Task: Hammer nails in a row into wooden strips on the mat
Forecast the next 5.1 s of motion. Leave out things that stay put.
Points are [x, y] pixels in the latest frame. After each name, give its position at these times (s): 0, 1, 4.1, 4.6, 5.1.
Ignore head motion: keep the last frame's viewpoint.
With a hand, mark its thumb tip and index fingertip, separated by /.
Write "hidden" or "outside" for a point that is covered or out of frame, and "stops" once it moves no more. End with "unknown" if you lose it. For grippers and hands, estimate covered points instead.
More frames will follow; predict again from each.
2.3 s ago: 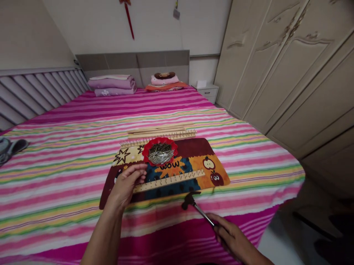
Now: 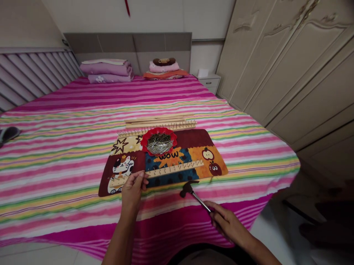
claw hammer: [199, 199] [179, 194] hidden hidden [197, 203]
metal nail: hidden hidden [151, 140] [130, 167] [140, 174]
left hand: [145, 172]/[145, 172] [148, 177]/[150, 176] [151, 142]/[152, 141] [129, 168]/[130, 163] [140, 175]/[141, 172]
right hand: [211, 212]/[203, 202] [195, 214]/[186, 197] unknown

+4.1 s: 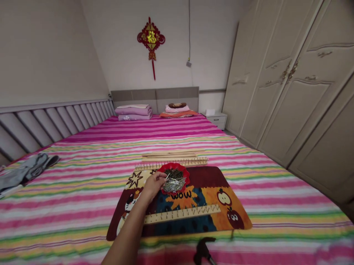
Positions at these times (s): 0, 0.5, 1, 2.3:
claw hammer: hidden hidden outside [197, 262]
metal nail: [167, 177] [148, 206] [154, 215] [156, 218]
left hand: [167, 180]/[168, 178] [148, 208]/[148, 202] [154, 216]/[154, 213] [156, 221]/[158, 219]

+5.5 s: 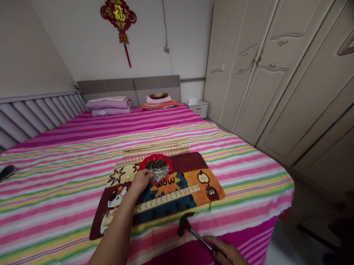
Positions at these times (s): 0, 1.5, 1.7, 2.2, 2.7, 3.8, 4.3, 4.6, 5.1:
claw hammer: [196, 235] [198, 237] [198, 236] [198, 237] [198, 237] [147, 215] [197, 242] [199, 238] [198, 237]
metal nail: [153, 172] [134, 231] [129, 213] [133, 210] [134, 209] [135, 211] hidden hidden hidden
left hand: [152, 174]/[153, 175] [133, 235]/[133, 231] [128, 214]/[125, 211] [133, 211]/[130, 209] [134, 210]/[131, 208] [135, 216]/[137, 212] [132, 209]/[133, 206] [149, 179]/[152, 177] [150, 176]/[151, 177]
right hand: [211, 250]/[202, 241] [213, 254]/[204, 240] [213, 254]/[204, 240] [213, 254]/[204, 240] [214, 253]/[204, 240] [164, 229]/[152, 215] [212, 257]/[201, 242] [215, 253]/[204, 241] [214, 252]/[203, 240]

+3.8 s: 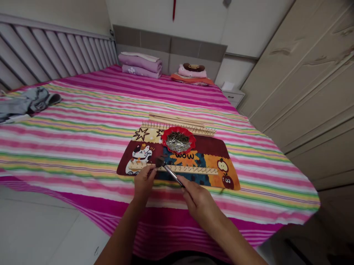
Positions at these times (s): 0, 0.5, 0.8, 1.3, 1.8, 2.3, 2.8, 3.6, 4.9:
claw hammer: [171, 173] [203, 209] [204, 207] [203, 206] [203, 206] [204, 207] [204, 208] [204, 207] [165, 171]
metal nail: hidden hidden hidden hidden [172, 137] [145, 171] [151, 184] [149, 164] [151, 166]
left hand: [155, 169]/[156, 167] [157, 163]/[156, 162] [172, 145]/[174, 145] [172, 143]/[172, 145] [174, 141]/[171, 139] [145, 175]/[144, 170] [151, 190]/[151, 186] [150, 165]/[148, 165] [150, 169]/[151, 170]
right hand: [185, 190]/[176, 175] [215, 225]/[206, 211] [217, 224]/[208, 211] [216, 222]/[207, 210] [216, 222]/[207, 210] [216, 222]/[208, 212] [217, 224]/[208, 211] [217, 222]/[208, 210] [178, 188]/[169, 171]

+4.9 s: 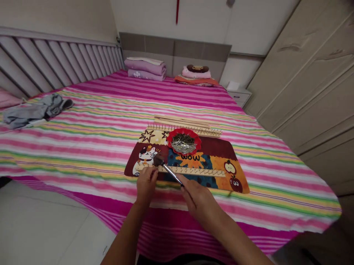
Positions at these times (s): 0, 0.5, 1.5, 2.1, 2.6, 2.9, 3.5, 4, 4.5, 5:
claw hammer: [171, 172] [193, 206] [208, 216] [213, 212] stops
wooden strip with nails: [180, 170] [179, 169] [208, 171] stops
metal nail: hidden hidden hidden hidden [175, 143] [177, 144] [178, 159] [178, 172] [181, 168] [182, 168]
left hand: [156, 171]/[157, 171] [141, 171]/[137, 168] [167, 176]/[167, 174] [174, 145]/[175, 144] [175, 143]/[174, 145] [177, 145]/[174, 146] [157, 204]/[159, 207] [178, 174]/[176, 174] [181, 170]/[180, 171] [182, 170]/[181, 172]
right hand: [184, 190]/[175, 173] [208, 227]/[198, 207] [223, 237]/[211, 221] [228, 232]/[217, 217] [227, 230]/[216, 216] [227, 230]/[217, 216] [228, 232]/[217, 216] stops

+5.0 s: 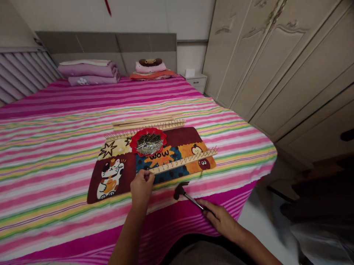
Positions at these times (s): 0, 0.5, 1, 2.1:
claw hammer: [191, 199] [191, 199] [176, 179] [195, 196]
metal nail: [151, 171] [153, 170] [154, 170] [143, 174]
left hand: [151, 174]/[151, 176] [153, 172]/[154, 171] [153, 173]/[156, 172] [142, 175]/[142, 172]
right hand: [205, 210]/[195, 201] [205, 213]/[195, 202] [189, 193]/[181, 180] [205, 207]/[198, 196]

